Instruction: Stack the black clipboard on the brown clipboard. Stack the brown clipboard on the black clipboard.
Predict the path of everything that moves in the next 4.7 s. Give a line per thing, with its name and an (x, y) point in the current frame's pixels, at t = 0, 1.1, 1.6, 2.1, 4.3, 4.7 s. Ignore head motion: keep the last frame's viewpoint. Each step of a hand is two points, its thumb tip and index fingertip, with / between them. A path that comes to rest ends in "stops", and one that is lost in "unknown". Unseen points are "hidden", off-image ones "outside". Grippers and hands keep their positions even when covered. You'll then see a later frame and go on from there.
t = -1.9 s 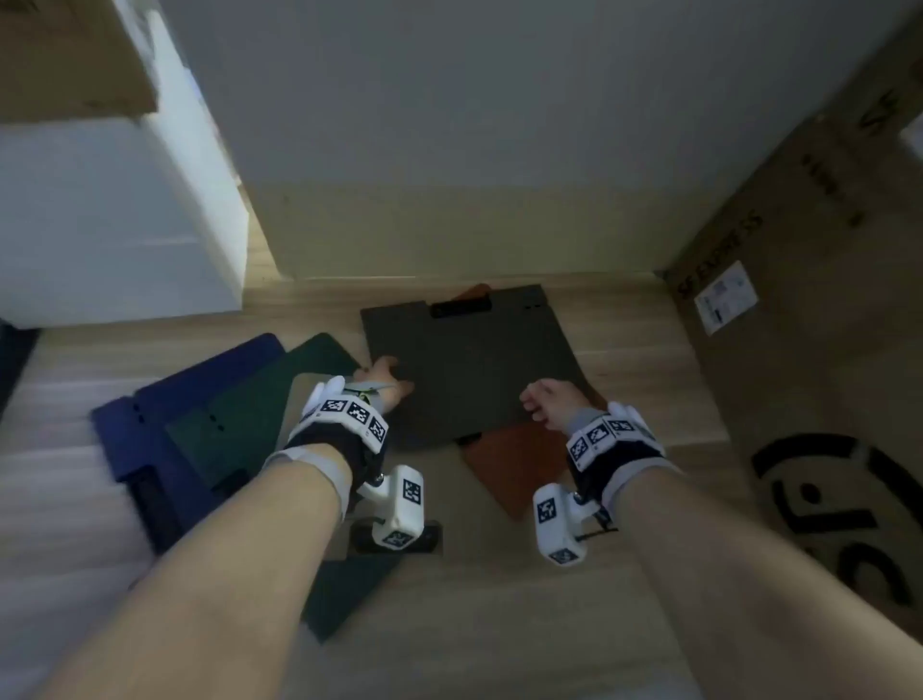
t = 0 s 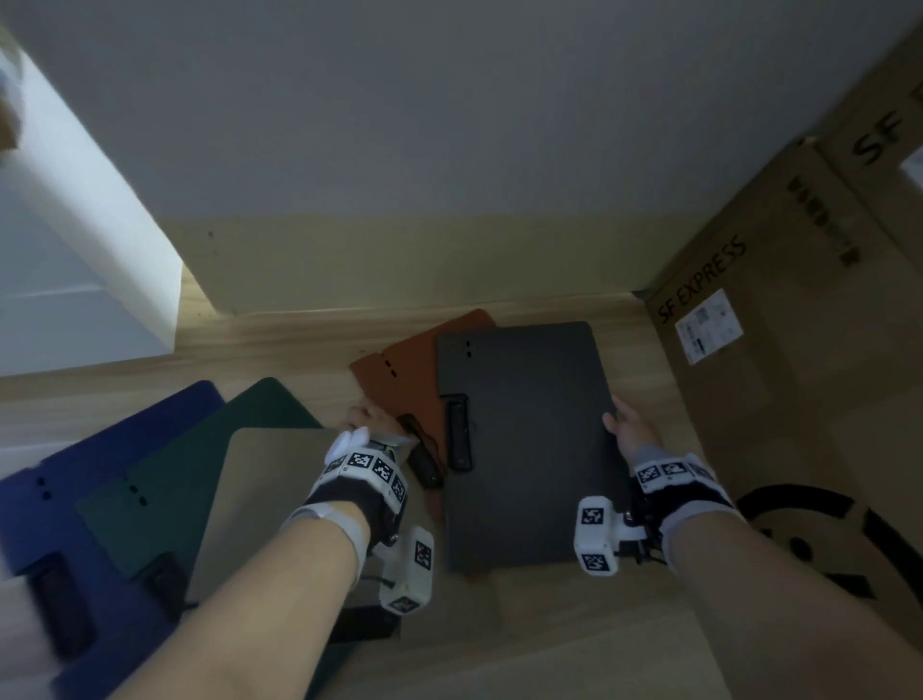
black clipboard: (528, 437) (500, 441) (497, 440) (470, 452) (507, 460) (505, 466)
tan-brown clipboard: (296, 512) (296, 512) (296, 512) (296, 512) hidden (385, 451)
left hand: (411, 438)/(371, 411) (431, 413)/(424, 425) (431, 384)/(410, 388) (403, 396)/(385, 400) unknown
right hand: (606, 419)/(607, 400) (567, 420)/(565, 407) (570, 427)/(567, 408) (544, 411)/(547, 416) (576, 429)/(579, 434) (574, 437)/(573, 442)

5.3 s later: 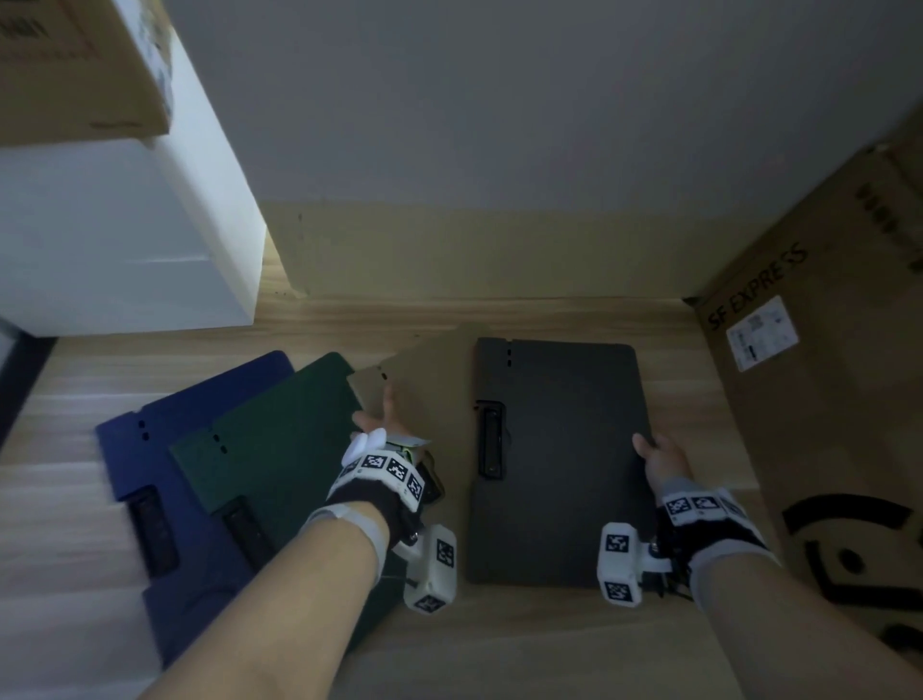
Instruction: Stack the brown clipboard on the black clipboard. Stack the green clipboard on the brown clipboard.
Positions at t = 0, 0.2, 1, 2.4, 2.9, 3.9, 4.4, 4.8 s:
tan-brown clipboard: (450, 426) (459, 442) (447, 436) (524, 452) (521, 447) stops
green clipboard: (300, 483) (300, 483) (300, 483) (300, 483) (300, 483) (305, 507) (344, 473) (338, 456)
left hand: (419, 436)/(380, 384) (401, 422)/(376, 381) (401, 412)/(369, 387) (456, 412)/(450, 412) (447, 424)/(433, 416) (289, 470)/(244, 454) (280, 464)/(251, 454) (293, 440)/(250, 429)
right hand: (633, 435)/(627, 442) (643, 439)/(641, 443) (633, 436)/(631, 441) (573, 453)/(579, 441) (585, 431)/(604, 427) (581, 444)/(603, 436) stops

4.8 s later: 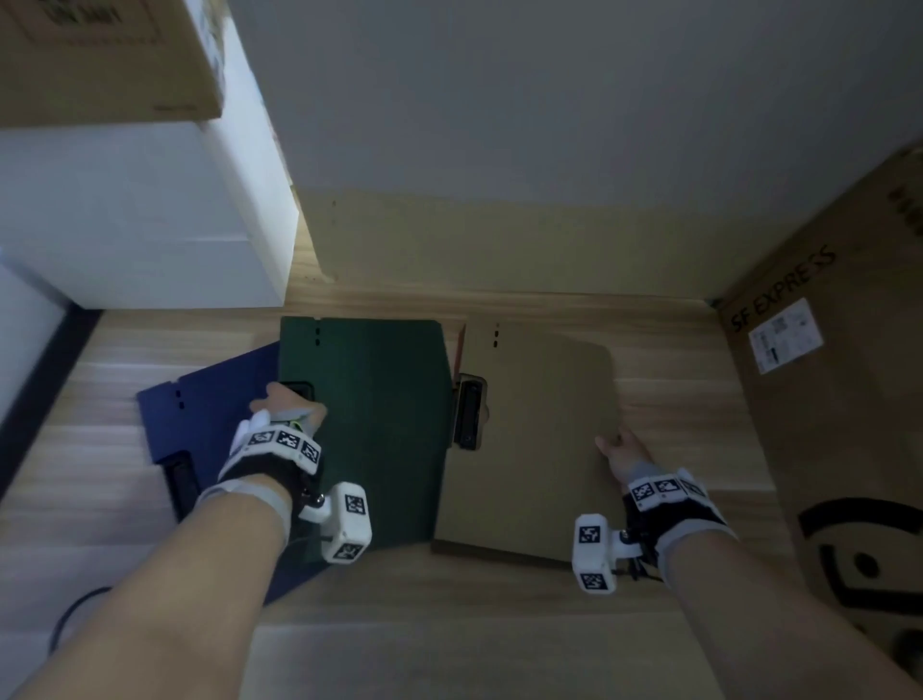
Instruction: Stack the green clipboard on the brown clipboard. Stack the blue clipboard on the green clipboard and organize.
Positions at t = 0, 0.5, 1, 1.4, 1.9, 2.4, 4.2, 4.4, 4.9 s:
green clipboard: (363, 429) (381, 396) (524, 440) (533, 443) (536, 440) (525, 439) (528, 436) (529, 436) (541, 440)
blue clipboard: (231, 430) (231, 430) (231, 430) (231, 430) (231, 430) (269, 453) (333, 434) (329, 424) (418, 407)
left hand: (318, 416)/(278, 404) (323, 364)/(306, 357) (474, 405)/(441, 378) (475, 405)/(458, 382) (473, 409)/(450, 393) (336, 426)/(314, 399) (261, 409)/(261, 421) (266, 414)/(274, 421) (350, 378)/(343, 382)
right hand: (595, 436)/(616, 430) (594, 429)/(613, 430) (584, 414)/(589, 430) (587, 436)/(599, 423) (594, 423)/(609, 418) (581, 431)/(602, 424) (585, 433)/(603, 425) (586, 433)/(604, 426) (589, 426)/(605, 422)

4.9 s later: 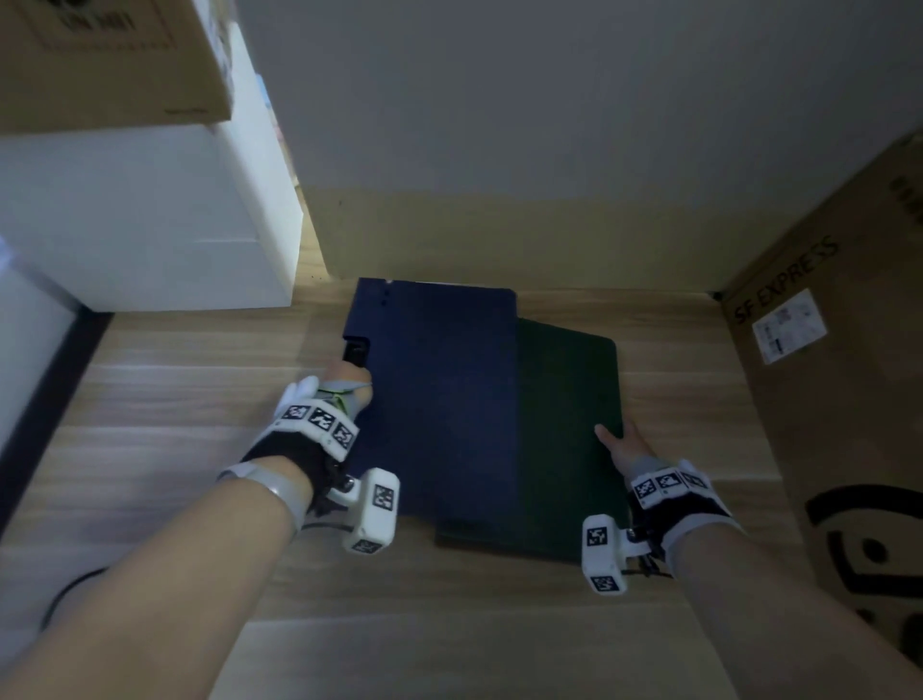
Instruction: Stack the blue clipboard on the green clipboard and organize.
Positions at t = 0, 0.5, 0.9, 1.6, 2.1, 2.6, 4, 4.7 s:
reddish-brown clipboard: hidden hidden hidden hidden (476, 227) (489, 197) hidden hidden
tan-brown clipboard: hidden hidden hidden hidden (483, 245) (496, 213) hidden hidden
green clipboard: (548, 433) hidden hidden hidden (491, 253) (501, 221) hidden hidden
blue clipboard: (430, 400) (545, 432) (551, 431) (545, 344) (501, 347) (501, 333) (702, 354) (695, 359)
left hand: (359, 375)/(352, 379) (475, 397)/(458, 395) (486, 402)/(454, 388) (471, 355)/(439, 364) (434, 378)/(399, 336) (443, 368)/(401, 329) (663, 366)/(623, 383) (636, 367)/(589, 367)
right hand: (595, 419)/(611, 415) (598, 409)/(605, 417) (592, 420)/(603, 424) (599, 365)/(612, 346) (558, 377)/(582, 332) (546, 372)/(570, 342) (726, 378)/(739, 374) (722, 370)/(738, 355)

